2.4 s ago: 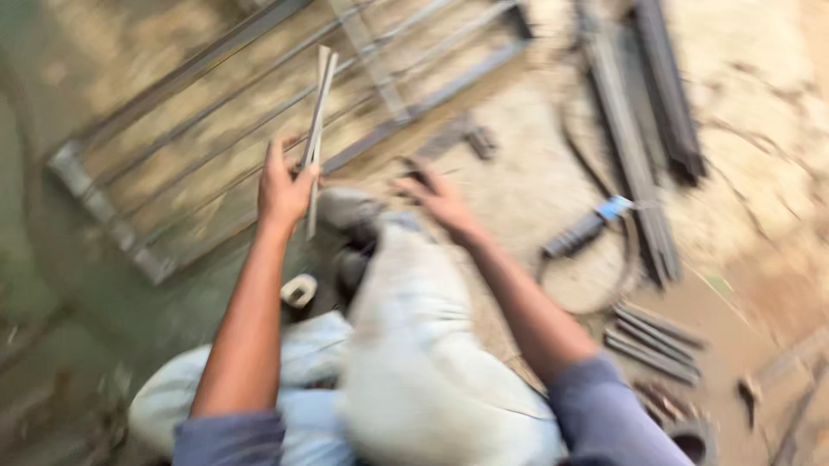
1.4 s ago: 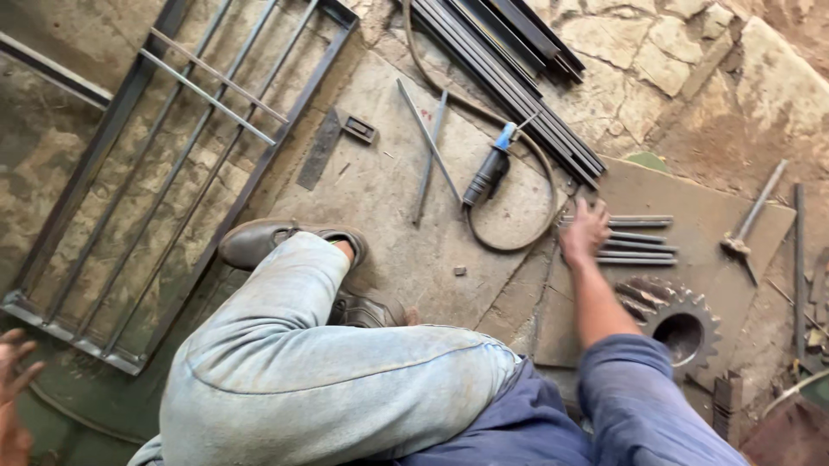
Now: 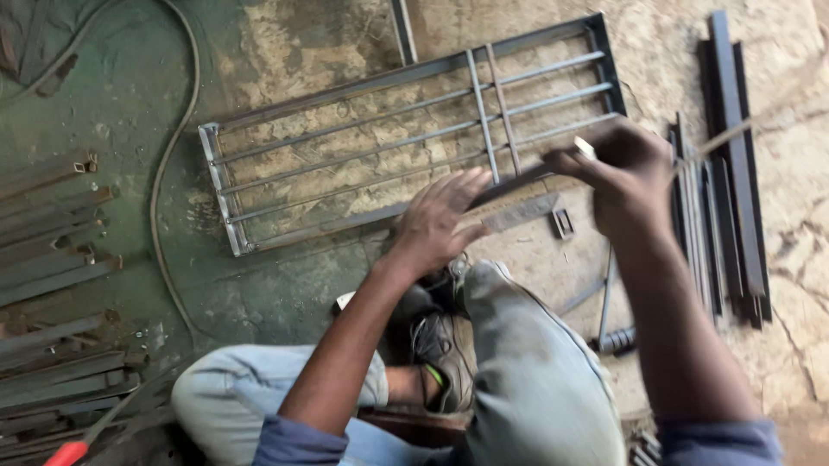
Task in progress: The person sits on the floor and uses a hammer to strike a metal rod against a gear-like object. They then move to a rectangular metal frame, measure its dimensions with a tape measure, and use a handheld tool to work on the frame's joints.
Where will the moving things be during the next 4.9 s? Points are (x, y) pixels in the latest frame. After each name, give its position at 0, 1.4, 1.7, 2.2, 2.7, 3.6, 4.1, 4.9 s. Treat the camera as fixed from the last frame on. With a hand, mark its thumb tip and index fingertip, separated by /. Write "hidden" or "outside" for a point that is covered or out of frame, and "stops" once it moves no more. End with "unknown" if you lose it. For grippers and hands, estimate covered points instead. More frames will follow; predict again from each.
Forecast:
short silver steel bar: (525, 179) (310, 148) (310, 153) stops
short brownish steel bar: (527, 184) (323, 152) stops
white and blue tape measure: (343, 304) (343, 304) (343, 304) (343, 304) (371, 255) (428, 155) (348, 95) (391, 83)
left hand: (488, 223)/(482, 168) (316, 161)/(309, 166) (317, 163)/(307, 164) (314, 159)/(300, 154) (365, 299)/(362, 274) (447, 154)/(438, 123) (370, 90)/(363, 89) (405, 77)/(399, 76)
right hand: (560, 158)/(577, 150) (396, 252)/(392, 243) (396, 252)/(391, 242) (396, 249)/(391, 241) (390, 242)/(383, 238) (498, 112)/(491, 140) (557, 71)/(552, 79) (501, 121)/(505, 97)

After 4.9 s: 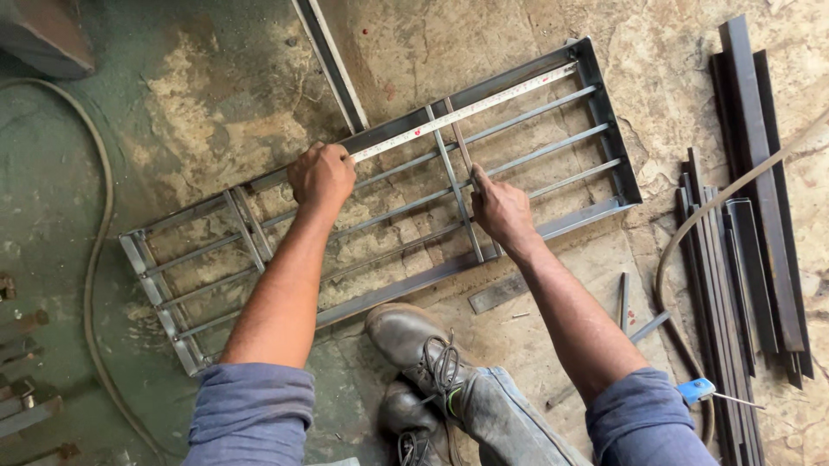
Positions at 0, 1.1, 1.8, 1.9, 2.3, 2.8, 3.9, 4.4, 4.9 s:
short silver steel bar: (455, 184) (455, 184) (455, 184) (455, 184) (455, 184) (455, 184) (447, 190) (434, 192) (433, 192)
white and blue tape measure: (337, 162) (337, 160) (338, 159) (339, 159) (338, 160) (337, 166) (623, 50) (615, 55) (613, 57)
left hand: (350, 159)/(344, 156) (349, 161)/(343, 157) (348, 160)/(342, 158) (349, 159)/(343, 157) (348, 158)/(343, 155) (349, 169)/(348, 170) (454, 208)/(437, 187) (441, 216)/(428, 190) (441, 216)/(427, 190)
right hand: (474, 194)/(475, 165) (467, 198)/(468, 168) (469, 195)/(470, 166) (470, 193)/(471, 164) (473, 194)/(473, 164) (468, 196)/(485, 161) (631, 61)/(601, 66) (626, 71)/(598, 72) (611, 76)/(592, 73)

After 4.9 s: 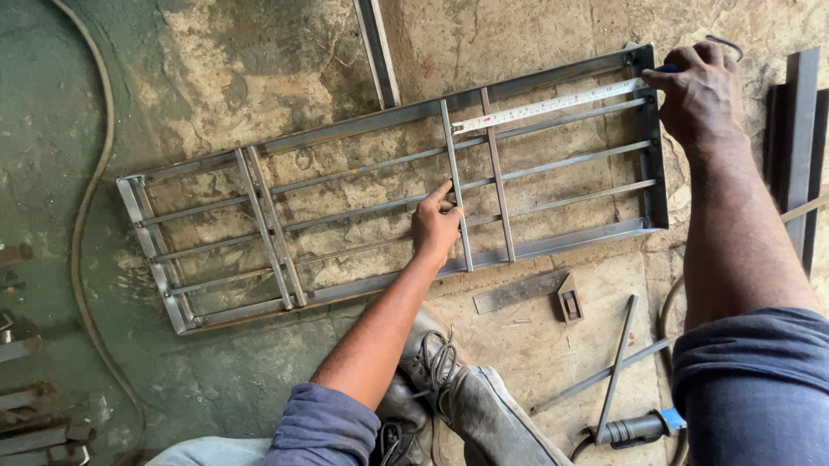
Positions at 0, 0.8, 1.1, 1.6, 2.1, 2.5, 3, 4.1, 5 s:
short silver steel bar: (263, 229) (263, 229) (263, 229) (265, 224) (291, 223) (289, 223) (288, 224) (283, 218) (275, 222)
short brownish steel bar: (276, 227) (276, 227) (276, 227) (276, 227) (291, 223) (290, 223) (291, 224) (290, 216) (296, 221)
short silver steel bar: (456, 185) (457, 184) (433, 187) stops
white and blue tape measure: (674, 71) (676, 64) (556, 103) (331, 164) (310, 164) (311, 163) (317, 162) (472, 105) (461, 114)
left hand: (460, 210)/(449, 181) (461, 208)/(444, 180) (380, 189)/(368, 181) (280, 250)/(257, 227) (304, 243)/(287, 215) (304, 243)/(284, 214) (304, 243)/(284, 215) (303, 241)/(292, 220) (318, 236)/(292, 210)
right hand: (664, 90)/(644, 84) (677, 79)/(651, 78) (561, 121)/(534, 110) (326, 182)/(322, 170) (303, 183)/(301, 173) (303, 181)/(303, 172) (305, 177)/(310, 173) (466, 125)/(451, 109) (463, 130)/(440, 114)

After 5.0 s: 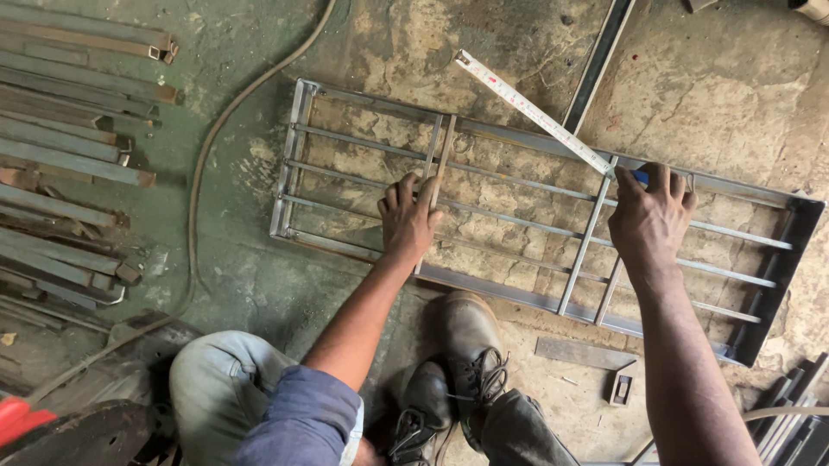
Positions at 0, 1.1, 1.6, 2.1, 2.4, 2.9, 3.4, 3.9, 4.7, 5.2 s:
short brownish steel bar: (435, 193) (450, 190) (455, 192) (461, 195) (459, 195) stops
white and blue tape measure: (641, 179) (628, 191) (623, 191) (622, 193) (621, 193) (651, 197) (655, 209) (620, 244) (581, 183) (554, 159)
left hand: (441, 215)/(434, 181) (443, 217)/(439, 194) (448, 219)/(443, 195) (454, 219)/(449, 196) (455, 217)/(448, 198) (453, 217)/(449, 199) (457, 218)/(452, 203) (446, 211)/(427, 181) (349, 205)/(321, 199) (403, 264)/(398, 260)
right hand: (633, 193)/(620, 169) (633, 210)/(609, 189) (624, 209)/(601, 190) (623, 210)/(602, 191) (622, 210)/(600, 191) (647, 210)/(624, 191) (654, 226)/(635, 205) (624, 260)/(601, 238) (587, 200)/(558, 183) (556, 177)/(534, 160)

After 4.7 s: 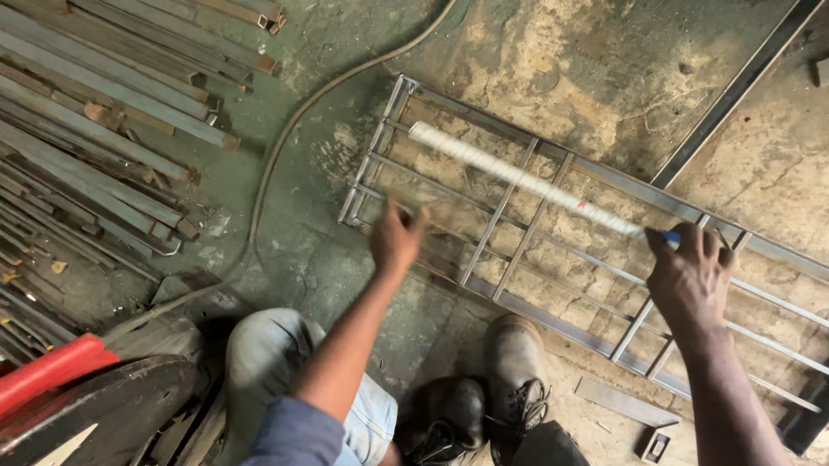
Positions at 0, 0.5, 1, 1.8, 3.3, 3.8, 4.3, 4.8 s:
white and blue tape measure: (672, 239) (645, 209) (646, 207) (638, 207) (637, 206) (637, 205) (599, 310) (570, 316)
left hand: (427, 211)/(399, 199) (464, 278)/(458, 273) (466, 286)/(464, 286) (464, 287)/(462, 284) stops
right hand: (676, 257)/(646, 234) (643, 227)/(621, 205) (649, 226)/(624, 207) (638, 226)/(616, 207) (640, 224)/(618, 207) (639, 224)/(615, 207) (593, 325)/(576, 303) (565, 333)/(551, 311)

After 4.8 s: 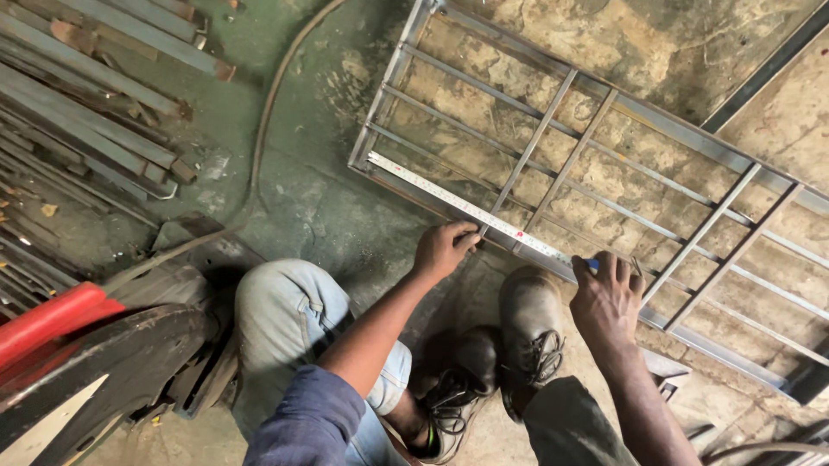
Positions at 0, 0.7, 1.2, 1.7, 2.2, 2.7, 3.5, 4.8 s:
white and blue tape measure: (595, 265) (605, 252) (689, 182) (701, 141) (703, 140) (755, 194) (718, 431) outside
left hand: (479, 235)/(476, 229) (476, 234)/(473, 227) (478, 234)/(475, 229) (478, 233)/(477, 229) (478, 233)/(477, 231) (476, 234)/(475, 229) (459, 224)/(459, 221) outside
right hand: (588, 283)/(575, 260) (592, 283)/(575, 259) (676, 202)/(658, 190) (671, 176)/(654, 152) (675, 174)/(653, 155) (689, 218)/(665, 189) (589, 371)/(609, 343) outside

